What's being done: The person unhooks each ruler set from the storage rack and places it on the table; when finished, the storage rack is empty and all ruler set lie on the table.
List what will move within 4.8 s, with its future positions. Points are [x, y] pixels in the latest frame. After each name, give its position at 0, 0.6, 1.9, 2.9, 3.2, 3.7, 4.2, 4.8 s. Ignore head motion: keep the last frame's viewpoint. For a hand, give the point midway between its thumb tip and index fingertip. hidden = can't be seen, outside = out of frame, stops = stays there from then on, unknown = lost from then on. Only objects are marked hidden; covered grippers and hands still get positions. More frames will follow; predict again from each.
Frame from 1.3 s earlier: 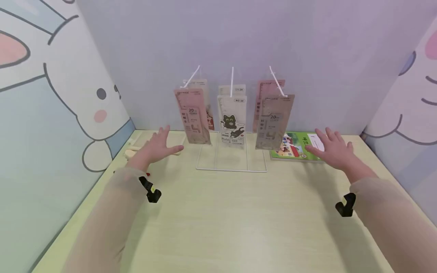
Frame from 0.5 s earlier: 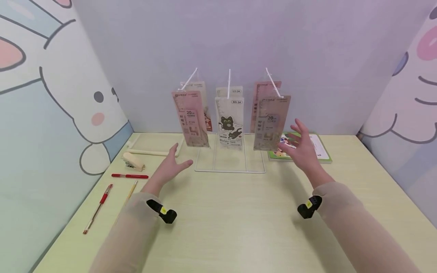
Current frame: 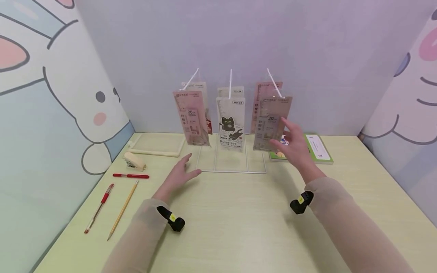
gray-purple ruler set pack: [272, 124] [272, 128] [283, 137] [294, 140] [308, 147] [321, 157] [338, 168] [354, 177]
right hand: [278, 129] [276, 127] [288, 133] [302, 135] [315, 139] [329, 145] [347, 151] [362, 160]

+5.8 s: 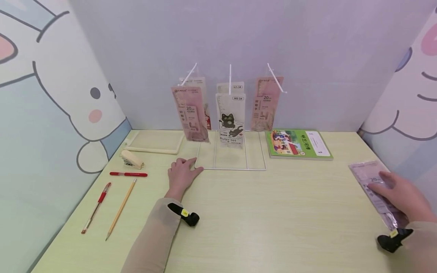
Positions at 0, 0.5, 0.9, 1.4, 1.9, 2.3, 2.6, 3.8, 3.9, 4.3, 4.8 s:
gray-purple ruler set pack: [379, 193] [382, 192] [382, 194] [381, 194] [387, 199] stops
right hand: [385, 179] [388, 181] [388, 184] [392, 181] [359, 164] [327, 151] [310, 142] [271, 104] [271, 104] [270, 101] [268, 101]

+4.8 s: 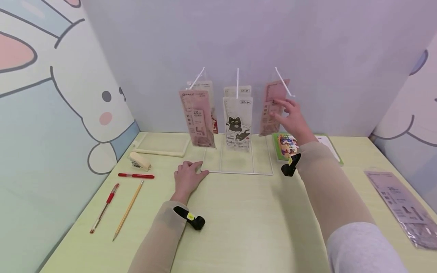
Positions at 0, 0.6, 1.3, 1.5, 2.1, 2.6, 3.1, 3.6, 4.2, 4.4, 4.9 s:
pink ruler set pack: [274, 108] [273, 109] [272, 116] [276, 117] [282, 126] [287, 132] [291, 137] [294, 139] [297, 140] [299, 141] [317, 142]
right hand: [275, 104] [276, 103] [276, 105] [278, 107] [284, 114] [288, 119] [291, 124] [296, 128] [300, 130] [303, 129] [320, 127]

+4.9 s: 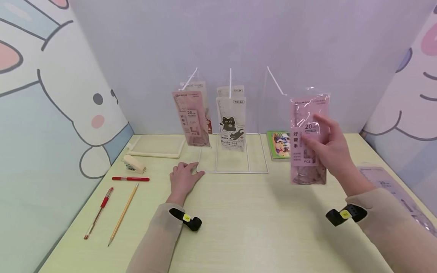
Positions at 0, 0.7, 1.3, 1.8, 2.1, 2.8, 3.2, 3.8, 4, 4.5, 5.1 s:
pink ruler set pack: [309, 140] [328, 149] [329, 174] [339, 196] [347, 204] [350, 208] [353, 208] [349, 207] stops
right hand: [312, 125] [337, 130] [342, 152] [341, 175] [344, 184] [352, 188] [354, 189] [350, 179] [341, 172] [310, 162] [276, 143]

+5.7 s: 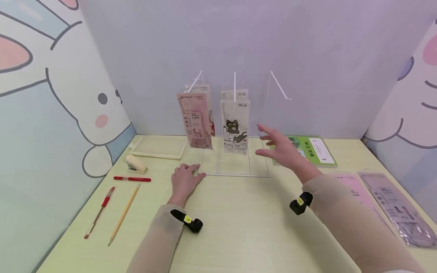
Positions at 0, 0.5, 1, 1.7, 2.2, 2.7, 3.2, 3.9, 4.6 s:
white cat ruler set pack: [235, 127] [235, 127] [236, 128] [246, 136] [251, 140] [252, 139] [263, 141] [289, 161] [307, 183]
right hand: [257, 139] [242, 132] [236, 125] [243, 125] [247, 128] [248, 128] [260, 129] [286, 146] [303, 166]

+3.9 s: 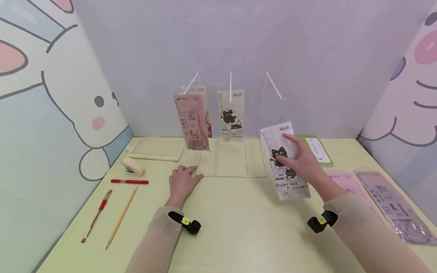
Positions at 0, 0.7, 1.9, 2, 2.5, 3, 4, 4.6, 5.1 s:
white cat ruler set pack: [285, 161] [302, 182] [318, 208] [319, 208] [321, 210] [316, 218] [316, 218] [316, 218] hidden
right hand: [282, 146] [299, 165] [313, 193] [315, 194] [317, 196] [311, 178] [266, 143] [248, 128] [236, 122]

